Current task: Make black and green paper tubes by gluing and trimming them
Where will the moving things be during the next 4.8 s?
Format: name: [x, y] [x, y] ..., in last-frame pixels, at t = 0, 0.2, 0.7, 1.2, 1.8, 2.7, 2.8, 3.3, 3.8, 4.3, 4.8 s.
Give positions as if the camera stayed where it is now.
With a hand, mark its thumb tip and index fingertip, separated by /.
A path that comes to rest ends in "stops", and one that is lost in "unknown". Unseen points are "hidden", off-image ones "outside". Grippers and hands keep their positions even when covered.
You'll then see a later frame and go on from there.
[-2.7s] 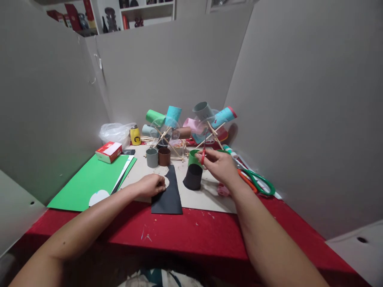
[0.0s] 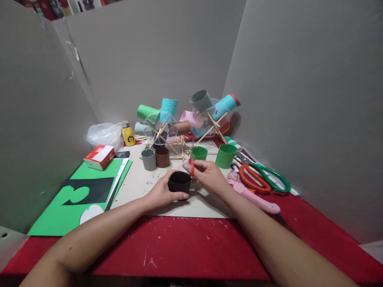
small red-handled scissors: [192, 165] [196, 163] [195, 166] [199, 167] [186, 184] [193, 179] [198, 172] [203, 168] stops
left hand: [190, 197]/[186, 178] [190, 196]/[185, 180] [188, 196]/[180, 175] [185, 192]/[176, 177] [185, 198]/[181, 174] [185, 199]/[182, 173] [186, 198]/[180, 173] [173, 208]/[160, 167] [169, 207]/[169, 176] [160, 193]/[158, 170] [159, 191]/[159, 169]
right hand: [181, 166]/[187, 174] [185, 162]/[189, 171] [183, 167]/[184, 170] [189, 169]/[182, 164] [176, 190]/[171, 180] [181, 184]/[179, 180] [186, 177]/[181, 169] [190, 171]/[190, 163] stops

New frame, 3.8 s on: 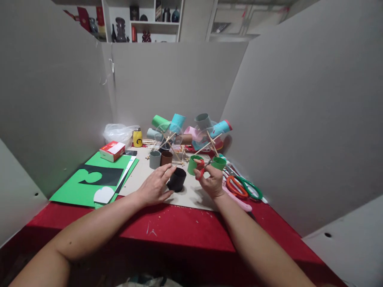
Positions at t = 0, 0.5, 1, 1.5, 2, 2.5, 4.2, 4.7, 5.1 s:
left hand: [172, 193]/[176, 168] [166, 182]/[169, 162] [165, 181]/[169, 162] [165, 181]/[168, 162] [164, 183]/[169, 164] [164, 184]/[167, 165] unknown

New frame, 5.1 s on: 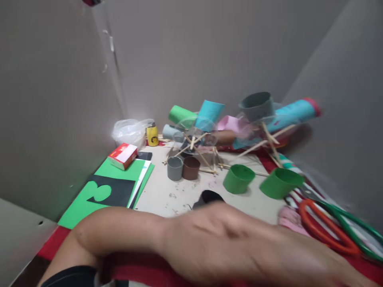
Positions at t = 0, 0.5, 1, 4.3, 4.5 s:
black paper tube: [209, 199] [206, 209] [200, 178] [196, 210] [183, 210]
small red-handled scissors: hidden [355, 279] [303, 218] [252, 250] hidden
left hand: [217, 179]/[204, 193] [215, 214]/[213, 216] [191, 171]/[188, 173] [186, 180]/[200, 191] [185, 176]/[197, 192]

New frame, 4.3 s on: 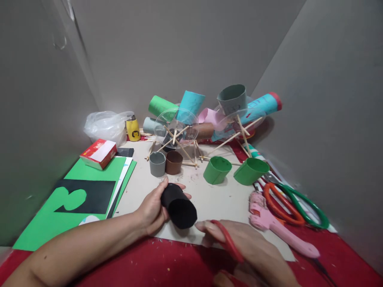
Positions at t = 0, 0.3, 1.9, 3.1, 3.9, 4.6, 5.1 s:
black paper tube: [178, 206] [166, 206] [173, 210] [172, 211] [166, 214] [162, 221] [162, 220]
small red-handled scissors: [235, 254] hidden [196, 216] [197, 215] [203, 221] [198, 225] [197, 224]
left hand: [167, 177]/[182, 187] [166, 174]/[179, 189] [171, 178]/[179, 192] [171, 179]/[183, 200] [173, 177]/[181, 200] [173, 182]/[182, 205] [175, 181]/[182, 204]

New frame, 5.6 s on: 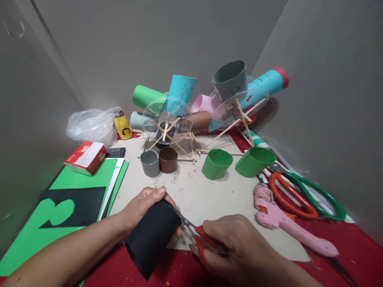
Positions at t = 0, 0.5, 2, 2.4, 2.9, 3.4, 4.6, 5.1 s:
black paper tube: [152, 237] [154, 238] [158, 211] [157, 215] [158, 217] [158, 219] [161, 222] [159, 222]
small red-handled scissors: [194, 231] [195, 231] [198, 219] [195, 221] [196, 222] stops
left hand: [167, 188]/[177, 216] [170, 189]/[180, 218] [156, 182]/[175, 193] [159, 185]/[172, 196] [161, 187]/[174, 198] [162, 187]/[175, 201] [163, 190]/[178, 206] [162, 190]/[177, 207]
right hand: [208, 244]/[217, 255] [208, 244]/[216, 254] [197, 227]/[216, 245] [192, 234]/[215, 247] [188, 239]/[219, 246] [187, 247]/[220, 251] [189, 235]/[219, 246] [190, 237]/[219, 246]

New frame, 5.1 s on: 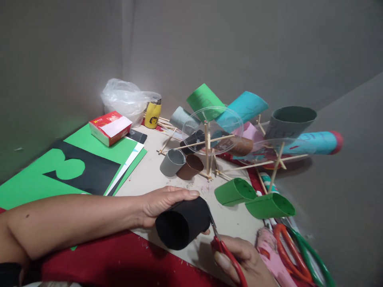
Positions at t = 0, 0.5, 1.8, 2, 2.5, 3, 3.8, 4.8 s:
left hand: [199, 193]/[205, 216] [199, 194]/[205, 213] [206, 202]/[201, 213] [205, 200]/[201, 212] [190, 185]/[203, 215] [193, 186]/[205, 218] [196, 192]/[206, 225] [199, 193]/[206, 222]

